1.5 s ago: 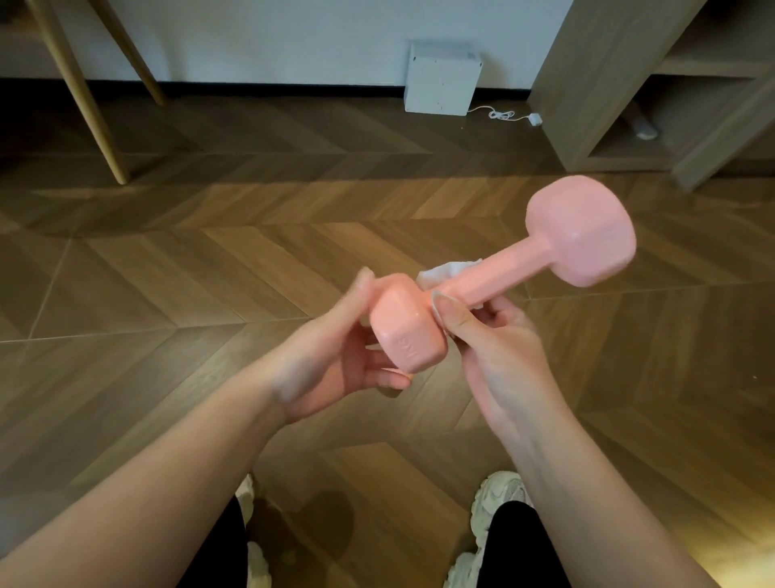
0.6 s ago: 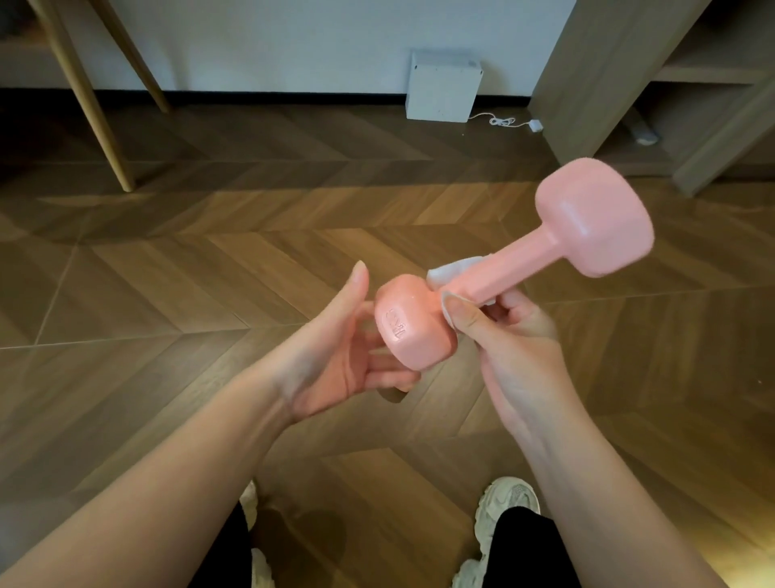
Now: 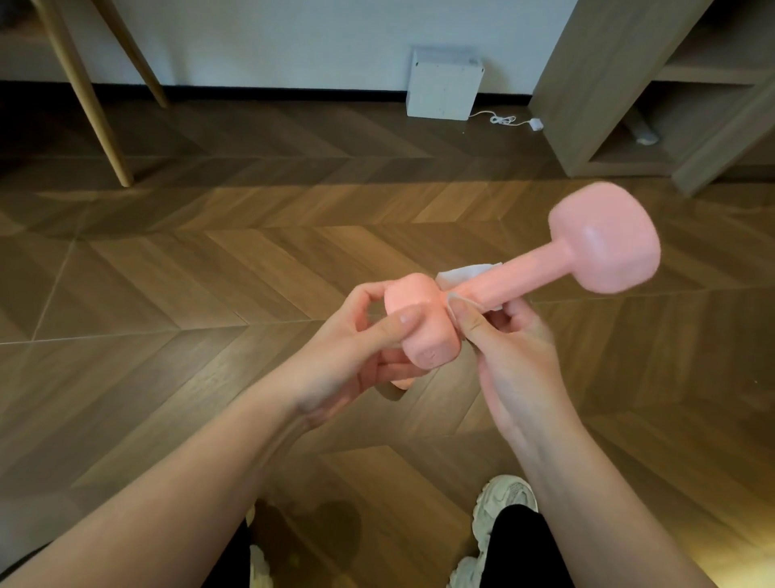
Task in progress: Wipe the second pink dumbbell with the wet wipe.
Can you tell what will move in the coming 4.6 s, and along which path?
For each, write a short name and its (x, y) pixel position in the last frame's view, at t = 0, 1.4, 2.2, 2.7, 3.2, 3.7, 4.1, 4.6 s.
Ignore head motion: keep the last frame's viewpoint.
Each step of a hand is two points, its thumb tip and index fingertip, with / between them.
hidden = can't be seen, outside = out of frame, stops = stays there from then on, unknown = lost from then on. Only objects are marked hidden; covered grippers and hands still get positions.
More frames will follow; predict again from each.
pink dumbbell: (518, 276) (508, 268) (493, 275) (456, 267) (448, 266) (447, 272) (453, 288) (442, 282)
white wet wipe: (467, 280) (453, 263) (445, 273) (421, 291) (418, 289) (427, 298) (453, 284) (452, 292)
left hand: (420, 314)/(415, 298) (418, 311)/(411, 266) (403, 288)/(422, 294) (397, 300)/(410, 311) (390, 297)/(404, 310) (393, 301)/(406, 313) (403, 316)/(399, 310) (392, 309)/(387, 305)
right hand: (451, 303)/(453, 278) (436, 291)/(441, 268) (426, 304)/(437, 282) (422, 296)/(417, 286) (423, 302)/(421, 295) (420, 301)/(414, 304) (468, 275)/(439, 272) (469, 265)/(436, 287)

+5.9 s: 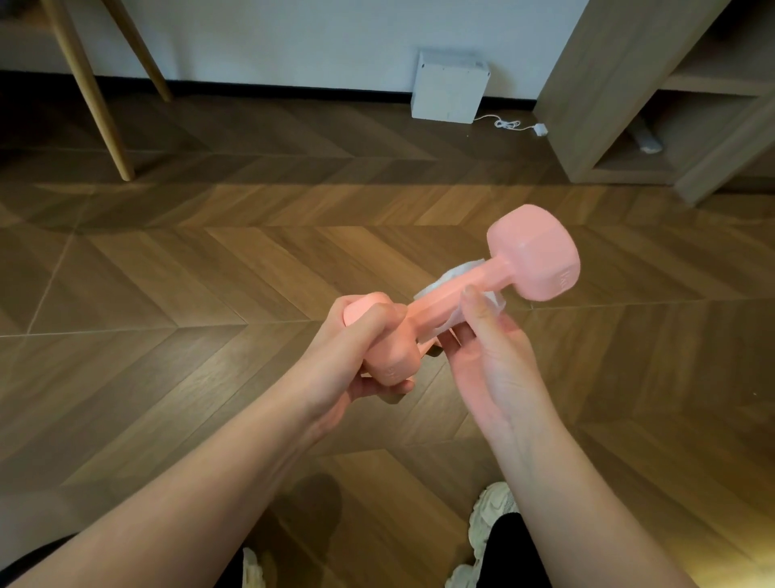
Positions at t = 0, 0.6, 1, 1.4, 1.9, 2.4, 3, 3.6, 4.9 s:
pink dumbbell: (458, 295) (490, 333) (498, 338) (502, 335) (514, 335) (511, 334) (510, 334) (509, 334) (503, 335)
white wet wipe: (463, 295) (493, 340) (494, 335) (493, 329) (509, 324) (504, 321) (498, 322) (500, 324) (497, 335)
left hand: (404, 315)/(396, 307) (458, 363)/(419, 310) (436, 319)/(456, 360) (446, 356)/(445, 343) (467, 393)/(432, 279) (441, 337)/(449, 345) (440, 333)/(447, 341) (453, 417)/(445, 283) (437, 348)/(437, 313)
right hand: (465, 289)/(453, 275) (506, 270)/(496, 305) (515, 267)/(506, 298) (516, 269)/(501, 277) (529, 270)/(519, 270) (523, 270)/(511, 268) (514, 273)/(508, 273) (510, 276)/(507, 273) (508, 275)/(501, 270)

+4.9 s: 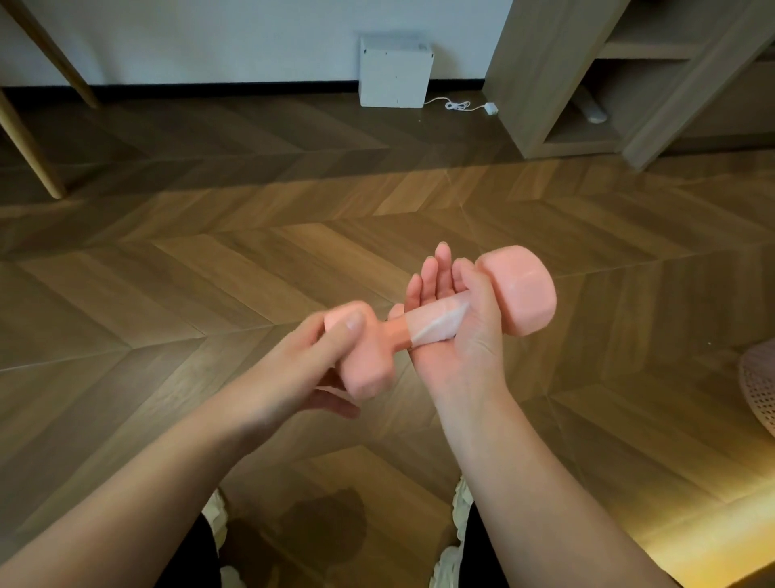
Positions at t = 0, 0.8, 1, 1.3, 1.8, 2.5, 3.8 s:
pink dumbbell: (441, 319) (445, 314) (448, 312) (447, 313) (454, 311) (450, 314) (457, 335)
white wet wipe: (438, 319) (445, 314) (447, 313) (441, 316) (448, 313) (444, 317) (453, 337)
left hand: (363, 342)/(375, 303) (383, 368)/(369, 286) (401, 385)/(381, 309) (374, 340)/(381, 307) (394, 386)/(363, 254) (399, 396)/(363, 273) (408, 386)/(385, 325)
right hand: (443, 257)/(436, 252) (449, 255)/(445, 250) (452, 255)/(449, 251) (449, 256)/(444, 252) (454, 254)/(449, 248) (449, 259)/(441, 254) (474, 263)/(488, 305)

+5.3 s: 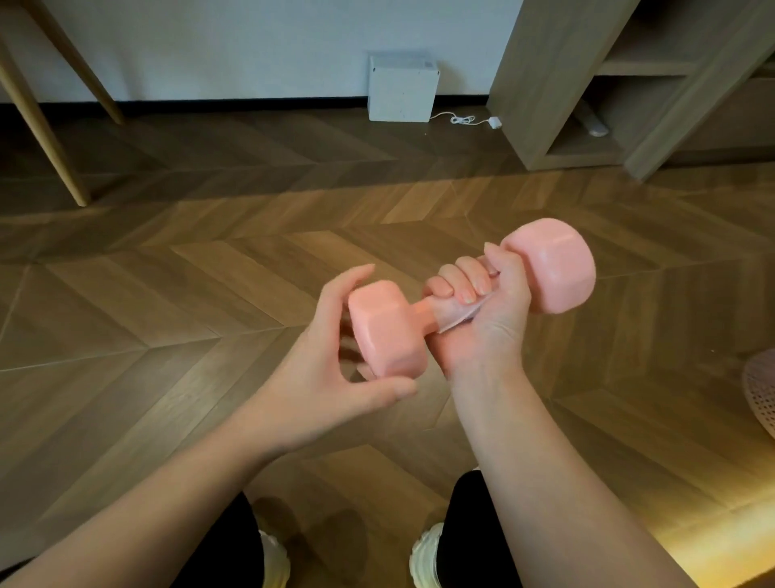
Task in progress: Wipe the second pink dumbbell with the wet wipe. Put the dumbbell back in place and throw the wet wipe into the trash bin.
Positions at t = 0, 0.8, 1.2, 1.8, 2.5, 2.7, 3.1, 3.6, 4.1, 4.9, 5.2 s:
pink dumbbell: (466, 302) (459, 308) (424, 306) (421, 303) (411, 274) (410, 274) (396, 255) (412, 273) (445, 301) (436, 352) (445, 345)
white wet wipe: (458, 313) (450, 314) (422, 308) (430, 302) (425, 279) (424, 283) (430, 271) (447, 350) (465, 347) (449, 379) (459, 370)
left hand: (417, 386)/(384, 273) (412, 391)/(407, 299) (415, 359)/(409, 333) (410, 356)/(401, 338) (388, 337)/(391, 320) (386, 337)/(390, 319) (369, 313)/(379, 309) (393, 331)/(393, 316) (434, 319)/(428, 330) (401, 346)/(391, 346) (400, 336)/(393, 334)
right hand: (477, 239)/(491, 283) (464, 252)/(474, 287) (415, 258)/(410, 271) (438, 287)/(419, 316) (452, 291)/(440, 294) (450, 269)/(435, 282) (484, 254)/(438, 258) (432, 276)/(398, 296) (445, 302)/(430, 312) (434, 350)/(435, 354) (444, 343)/(445, 348)

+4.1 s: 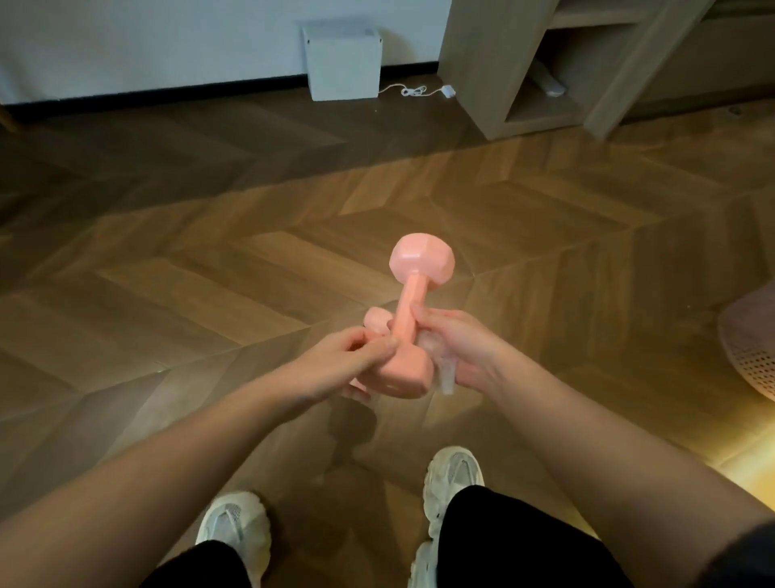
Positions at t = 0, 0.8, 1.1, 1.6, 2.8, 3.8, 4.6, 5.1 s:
pink dumbbell: (409, 310) (413, 355) (421, 346) (472, 228) (489, 117) (467, 129) (469, 122) (472, 115)
pink dumbbell: (369, 352) (365, 357) (362, 350) (396, 239) (448, 129) (445, 133) (449, 122) (447, 126)
white wet wipe: (440, 360) (430, 379) (439, 369) (511, 248) hidden hidden hidden hidden
left hand: (399, 338)/(395, 348) (375, 350)/(364, 352) (371, 340)/(364, 338) (411, 219)/(402, 223) (462, 112)/(452, 117) (453, 119)/(452, 119) (467, 131)/(460, 122) (465, 131)/(462, 126)
right hand: (411, 310)/(395, 324) (410, 350)/(412, 354) (420, 342)/(421, 347) (473, 218)/(472, 224) (489, 104)/(491, 107) (469, 117)/(470, 121) (483, 130)/(476, 126) (492, 123)/(487, 122)

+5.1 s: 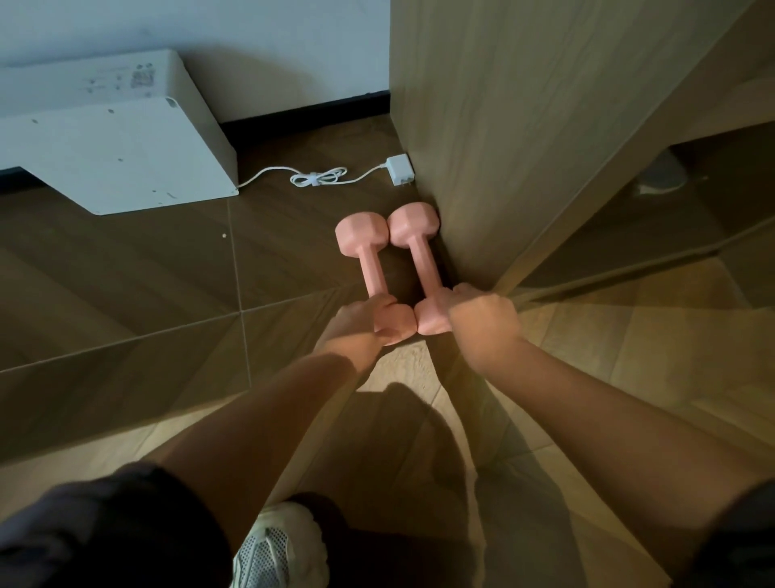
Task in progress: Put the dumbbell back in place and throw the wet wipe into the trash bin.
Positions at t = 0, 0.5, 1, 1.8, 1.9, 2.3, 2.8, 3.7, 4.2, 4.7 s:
left hand: (395, 328)/(398, 300) (397, 344)/(408, 327) (527, 356)/(539, 353) unknown
right hand: (463, 315)/(456, 299) (489, 346)/(477, 329) (599, 230)/(595, 201) unknown

